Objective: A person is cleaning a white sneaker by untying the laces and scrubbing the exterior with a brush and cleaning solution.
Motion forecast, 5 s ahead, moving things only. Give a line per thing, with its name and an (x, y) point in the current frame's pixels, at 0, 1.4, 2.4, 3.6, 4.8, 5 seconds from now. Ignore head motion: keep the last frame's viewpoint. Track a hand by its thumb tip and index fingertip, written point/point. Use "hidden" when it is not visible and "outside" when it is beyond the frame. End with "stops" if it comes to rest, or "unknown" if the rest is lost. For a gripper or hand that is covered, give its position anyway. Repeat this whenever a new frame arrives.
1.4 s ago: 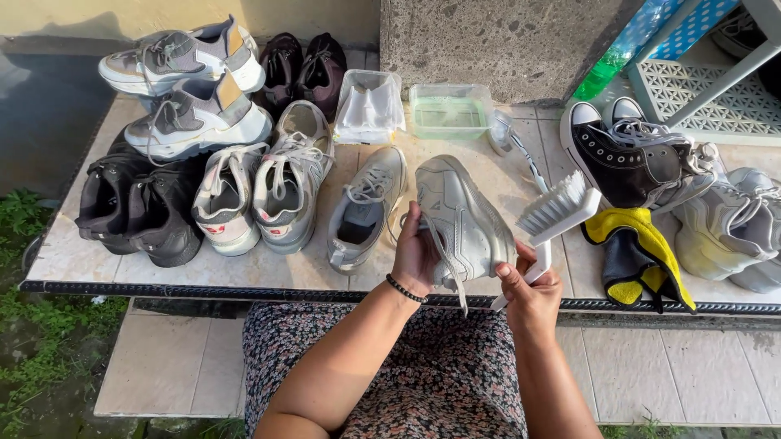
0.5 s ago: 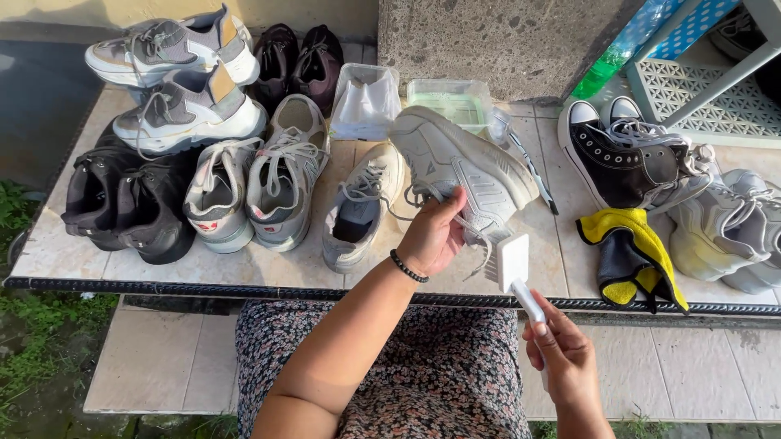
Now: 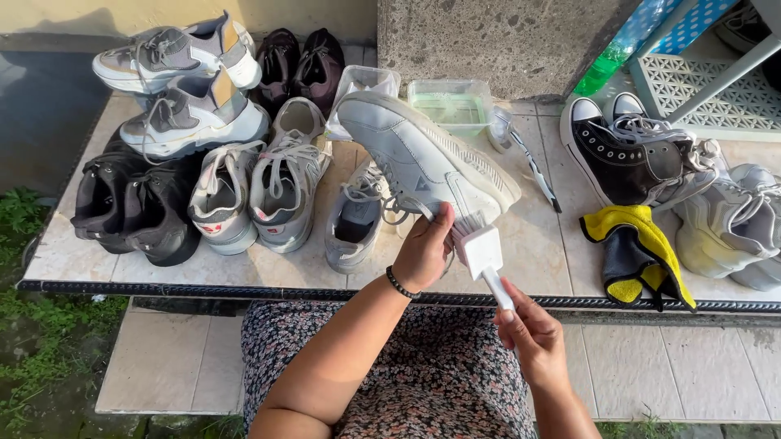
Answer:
white sneaker: (430, 165) (397, 172) (430, 194) (381, 149) (446, 206) (447, 211)
white scrub brush: (491, 274) (502, 273) (535, 257) (486, 265) (516, 274) (521, 266)
left hand: (447, 229)/(453, 206) (399, 206)/(414, 228) (415, 227)/(425, 226) (428, 231)/(406, 252) (427, 222)/(440, 195) (436, 215)/(445, 199)
right hand: (505, 316)/(506, 282) (520, 315)/(517, 283) (545, 293)/(536, 277) (500, 295)/(493, 288) (529, 303)/(522, 297) (537, 304)/(528, 287)

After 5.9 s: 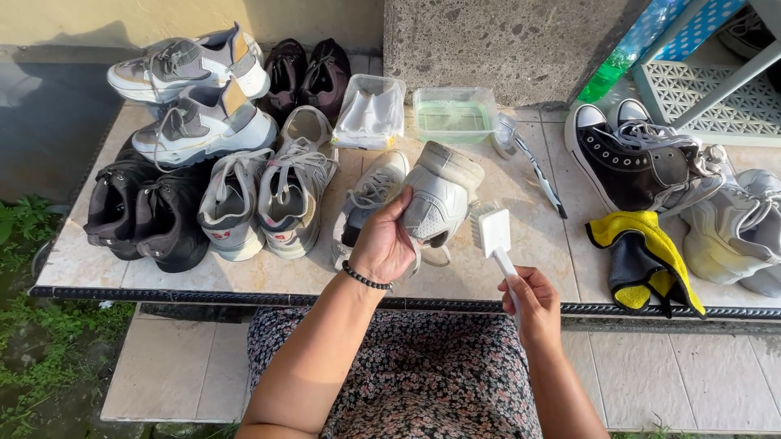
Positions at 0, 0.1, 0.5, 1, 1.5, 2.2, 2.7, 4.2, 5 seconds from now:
white sneaker: (439, 195) (441, 192) (453, 194) (449, 188) (449, 194) (467, 197) (472, 194) (424, 195) (423, 188)
white scrub brush: (502, 255) (516, 253) (497, 247) (525, 259) (525, 254) (542, 260) (522, 254) (502, 246) (471, 243)
left hand: (410, 184)/(424, 182) (409, 185)/(426, 182) (421, 196)/(443, 191) (412, 196)/(439, 180) (423, 206)/(446, 188) (451, 226)/(451, 224) (459, 242)/(467, 219) (401, 213)/(397, 182) (405, 209)/(396, 183)
right hand: (513, 279)/(507, 273) (528, 281)/(523, 275) (513, 276)/(504, 266) (540, 285)/(534, 284) (537, 276)/(534, 282) (555, 287)/(550, 286) (541, 282)/(537, 271) (515, 268)/(508, 266) (484, 261)/(480, 262)

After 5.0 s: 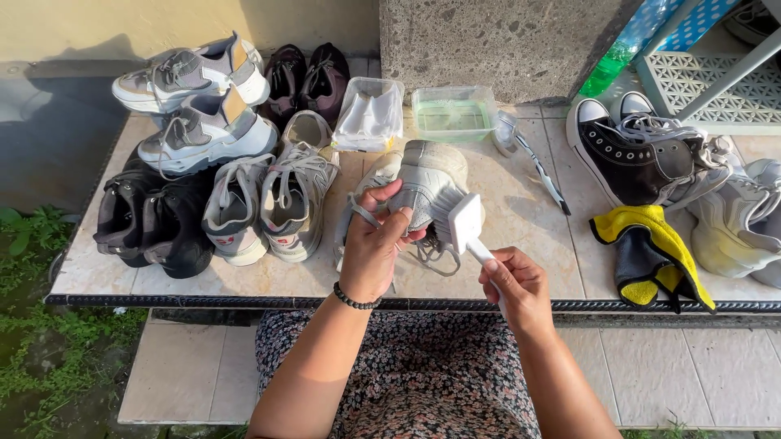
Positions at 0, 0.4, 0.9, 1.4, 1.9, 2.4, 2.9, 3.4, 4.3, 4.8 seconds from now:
white sneaker: (425, 191) (424, 194) (423, 205) (420, 204) (421, 214) (419, 223) (417, 224) (420, 221) (407, 225) (410, 249)
white scrub brush: (475, 245) (511, 247) (507, 264) (477, 232) (518, 248) (503, 251) (479, 245) (506, 229) (477, 253) (460, 258)
left hand: (406, 213)/(398, 187) (397, 209)/(387, 185) (397, 221)/(384, 177) (388, 226)/(399, 175) (406, 223)/(392, 175) (412, 240)/(390, 192) (410, 238)/(395, 192) (409, 231)/(388, 184) (393, 233)/(361, 178) (404, 235)/(362, 213)
right hand: (488, 262)/(484, 264) (524, 265)/(519, 266) (522, 278)/(519, 281) (491, 249)/(486, 246) (534, 261)/(528, 268) (516, 257)/(517, 265) (491, 252)/(492, 257) (515, 239)/(515, 243) (488, 262)/(490, 269) (471, 268)/(474, 272)

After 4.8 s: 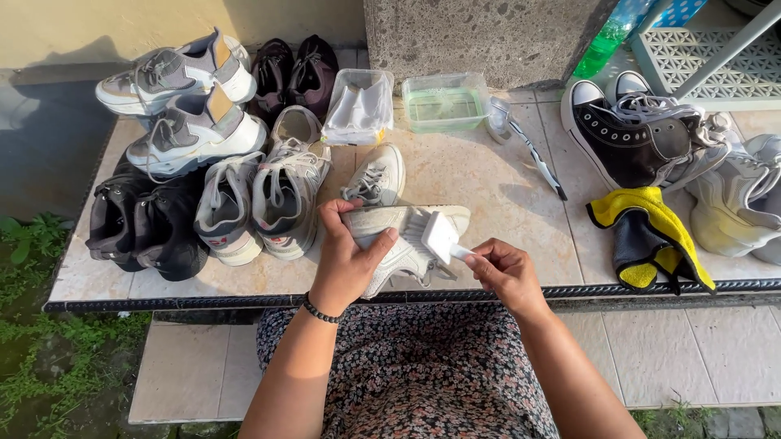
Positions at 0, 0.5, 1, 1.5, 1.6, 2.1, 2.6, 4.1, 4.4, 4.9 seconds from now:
white sneaker: (403, 241) (419, 218) (419, 219) (419, 227) (421, 216) (422, 210) (426, 217) (407, 208) (429, 220) (416, 201)
white scrub brush: (455, 249) (498, 245) (549, 212) (552, 206) (570, 204) (496, 212) (523, 192) (498, 256) (512, 198) (521, 237)
left hand: (395, 228)/(352, 207) (374, 228)/(350, 218) (374, 243)/(347, 227) (365, 249)/(342, 231) (343, 243)/(331, 222) (382, 240)/(354, 225) (398, 252)/(365, 236) (386, 243)/(351, 229) (416, 266)/(377, 248) (413, 262)/(385, 250)
right hand: (467, 258)/(470, 262) (508, 256)/(510, 257) (557, 225)/(557, 231) (557, 215)/(558, 220) (582, 212)/(570, 217) (514, 221)/(504, 217) (542, 198)/(532, 195) (516, 262)/(503, 245) (526, 208)/(517, 195) (531, 252)/(505, 242)

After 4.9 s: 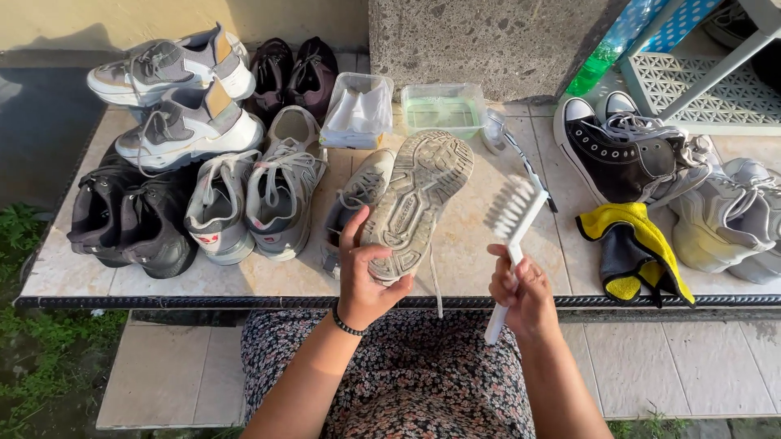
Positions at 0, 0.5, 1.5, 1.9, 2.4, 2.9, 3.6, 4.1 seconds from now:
white sneaker: (415, 205) (460, 228) (429, 224) (435, 228) (430, 228) (428, 230) stops
white scrub brush: (514, 245) (521, 204) (483, 223) (539, 193) (507, 214) (492, 207) (493, 212) (470, 217)
left hand: (409, 265)/(382, 252) (466, 334)/(456, 305) (440, 260)/(407, 185) (435, 269)/(411, 193) (430, 265)/(403, 194) (429, 265)/(403, 195) (425, 265)/(399, 195) (428, 269)/(406, 197)
right hand: (524, 260)/(498, 250) (490, 217)/(501, 235) (493, 239)/(488, 236) (547, 200)/(534, 205) (517, 216)/(513, 219) (500, 213)/(499, 214) (499, 219)/(500, 216) (485, 225)/(485, 215)

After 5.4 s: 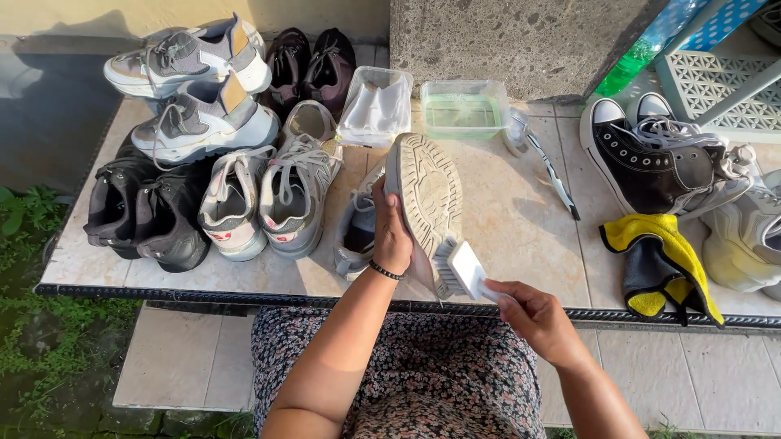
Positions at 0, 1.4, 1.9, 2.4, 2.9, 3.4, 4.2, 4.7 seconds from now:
white sneaker: (425, 210) (427, 219) (452, 213) (452, 209) (459, 211) (444, 205) (444, 203) (451, 213)
white scrub brush: (482, 287) (461, 203) (546, 271) (491, 256) (541, 210) (479, 314) (472, 296) (481, 196)
left hand: (388, 199)/(394, 175) (421, 212)/(398, 172) (430, 200)/(432, 163) (441, 192)/(433, 157) (444, 197)/(442, 152) (420, 182)/(422, 150) (422, 185)/(412, 145) (420, 186)/(424, 150)
right hand: (503, 302)/(487, 284) (479, 219)/(469, 203) (566, 289)/(552, 268) (505, 276)/(497, 259) (554, 229)/(549, 203) (496, 329)/(482, 313) (488, 313)/(475, 298) (501, 216)/(490, 197)

